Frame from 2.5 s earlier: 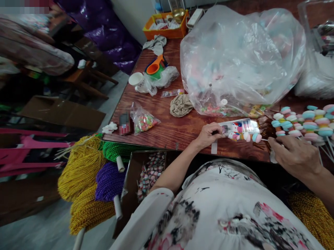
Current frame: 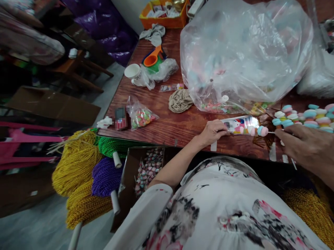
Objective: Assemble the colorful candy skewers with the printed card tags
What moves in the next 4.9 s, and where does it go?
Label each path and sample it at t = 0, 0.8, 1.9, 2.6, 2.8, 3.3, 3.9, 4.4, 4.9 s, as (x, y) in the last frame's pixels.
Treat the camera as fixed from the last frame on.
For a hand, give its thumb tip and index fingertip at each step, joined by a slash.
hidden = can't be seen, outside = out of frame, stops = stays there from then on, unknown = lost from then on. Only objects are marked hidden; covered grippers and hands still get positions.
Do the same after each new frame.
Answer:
pastel marshmallow candy skewer: (250, 131) (245, 134) (245, 134) (238, 135) (237, 139) (241, 133) (239, 138) (236, 141) (230, 136)
clear printed candy wrapper: (233, 126) (233, 127) (234, 127) (233, 129) (233, 131) (235, 129) (232, 133) (231, 138) (223, 133)
left hand: (230, 134)/(228, 134) (232, 136)/(230, 135) (236, 140)/(239, 135) (236, 142)/(236, 135) (240, 151)/(236, 144) (223, 130)/(230, 127) (227, 139)/(231, 136) (233, 142)/(237, 131) (221, 136)/(224, 133)
right hand: (283, 136)/(276, 133) (276, 138)/(265, 137) (271, 141)/(266, 141) (263, 141)/(262, 143) (259, 143)/(257, 144) (264, 138)/(259, 140) (267, 146)/(262, 147) (257, 144)/(253, 147) (253, 143)/(246, 143)

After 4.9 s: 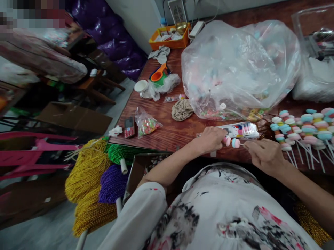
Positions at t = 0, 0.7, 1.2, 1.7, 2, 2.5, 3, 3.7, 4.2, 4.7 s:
pastel marshmallow candy skewer: (228, 141) (223, 128) (219, 116) (218, 117) (217, 119) (214, 115) (218, 114) (218, 117) (217, 118) (214, 120)
clear printed candy wrapper: (222, 139) (207, 131) (208, 103) (205, 105) (205, 107) (204, 106) (207, 106) (208, 108) (207, 109) hidden
left hand: (220, 142)/(223, 139) (234, 139)/(244, 134) (215, 97)/(222, 98) (210, 96)/(216, 110) (210, 106)/(216, 114) (208, 99)/(215, 112) (208, 96)/(212, 94) (218, 103)/(215, 111) (201, 93)/(210, 98) unknown
right hand: (250, 148)/(243, 147) (242, 142)/(240, 146) (234, 138)/(231, 135) (237, 133)/(237, 135) (234, 134)/(233, 138) (224, 133)/(224, 130) (237, 131)/(235, 128) (230, 133)/(228, 139) (235, 134)/(232, 132) (231, 140)/(227, 137)

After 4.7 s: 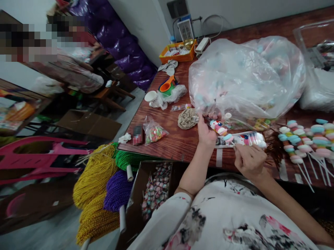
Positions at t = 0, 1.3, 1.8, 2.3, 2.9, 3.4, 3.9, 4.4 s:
right hand: (238, 150)/(234, 147) (237, 149)/(233, 147) (237, 151)/(233, 146) (238, 148)/(239, 152) (237, 150)/(238, 158) (238, 153)/(236, 153) (236, 153)/(234, 152) (235, 153)/(233, 157)

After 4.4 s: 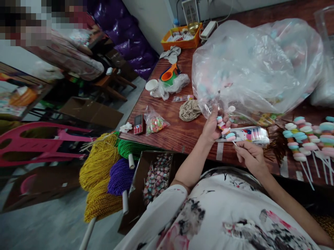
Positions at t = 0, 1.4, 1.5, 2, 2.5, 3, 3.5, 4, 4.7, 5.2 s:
pastel marshmallow candy skewer: (224, 128) (223, 125) (222, 125) (224, 128) (222, 128) (223, 126) (223, 125) (224, 126) (223, 127) (230, 132)
clear printed candy wrapper: (217, 119) (216, 116) (215, 116) (215, 115) (214, 121) (216, 119) (216, 119) (219, 118) (218, 121) (230, 125)
left hand: (214, 104)/(223, 115) (213, 105)/(223, 106) (209, 102)/(219, 107) (224, 109)/(223, 119) (206, 108)/(219, 119) (220, 109)/(223, 114) (219, 112)/(225, 117) (227, 112)/(229, 127) (220, 113)/(229, 126) (233, 121)/(238, 131)
right hand: (236, 148)/(234, 151) (235, 142)/(235, 147) (235, 143)/(235, 148) (243, 144)/(240, 146) (235, 140)/(236, 145) (236, 143)/(233, 142) (232, 139)/(231, 143) (231, 141)/(231, 146) (234, 142)/(231, 140) (232, 139)/(232, 142)

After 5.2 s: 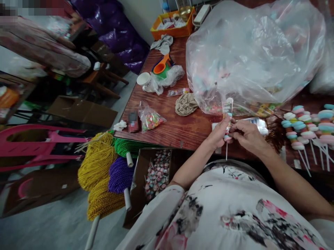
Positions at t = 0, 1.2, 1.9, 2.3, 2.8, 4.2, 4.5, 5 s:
pastel marshmallow candy skewer: (228, 125) (227, 116) (225, 118) (232, 114) (232, 130) (221, 129) (217, 129) (219, 127)
clear printed candy wrapper: (228, 118) (223, 107) (221, 110) (227, 110) (226, 129) (217, 124) (212, 126) (215, 122)
left hand: (231, 114)/(236, 123) (227, 110)/(230, 114) (234, 120)/(231, 116) (234, 134)/(232, 122) (235, 138)/(236, 131) (218, 134)/(217, 137) (220, 137)/(218, 138) (218, 140)/(222, 134)
right hand: (230, 132)/(231, 135) (235, 141)/(236, 141) (234, 136)/(232, 138) (244, 131)/(242, 133) (250, 140)/(247, 144) (235, 141)/(233, 144) (231, 142)/(229, 144) (231, 138)/(230, 141)

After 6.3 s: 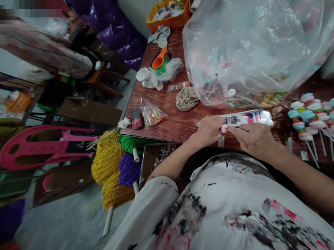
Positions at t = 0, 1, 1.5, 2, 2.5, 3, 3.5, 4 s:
pastel marshmallow candy skewer: (220, 128) (229, 137) (226, 139) (229, 138) (222, 128) (224, 127) (222, 128) (223, 123)
clear printed candy wrapper: (211, 126) (226, 140) (223, 141) (227, 138) (217, 125) (218, 123) (217, 124) (220, 120)
left hand: (224, 128)/(221, 126) (238, 157)/(228, 146) (236, 159)/(224, 150) (245, 154)/(240, 144) (225, 134)/(224, 139) (227, 136)/(225, 141) (227, 135)/(222, 137) (231, 142)/(230, 144)
right hand: (237, 133)/(228, 131) (243, 126)/(241, 130) (246, 131)/(245, 138) (243, 138)/(238, 141) (240, 137)/(236, 134) (238, 138)/(235, 137) (235, 140)/(231, 137) (237, 134)/(233, 131)

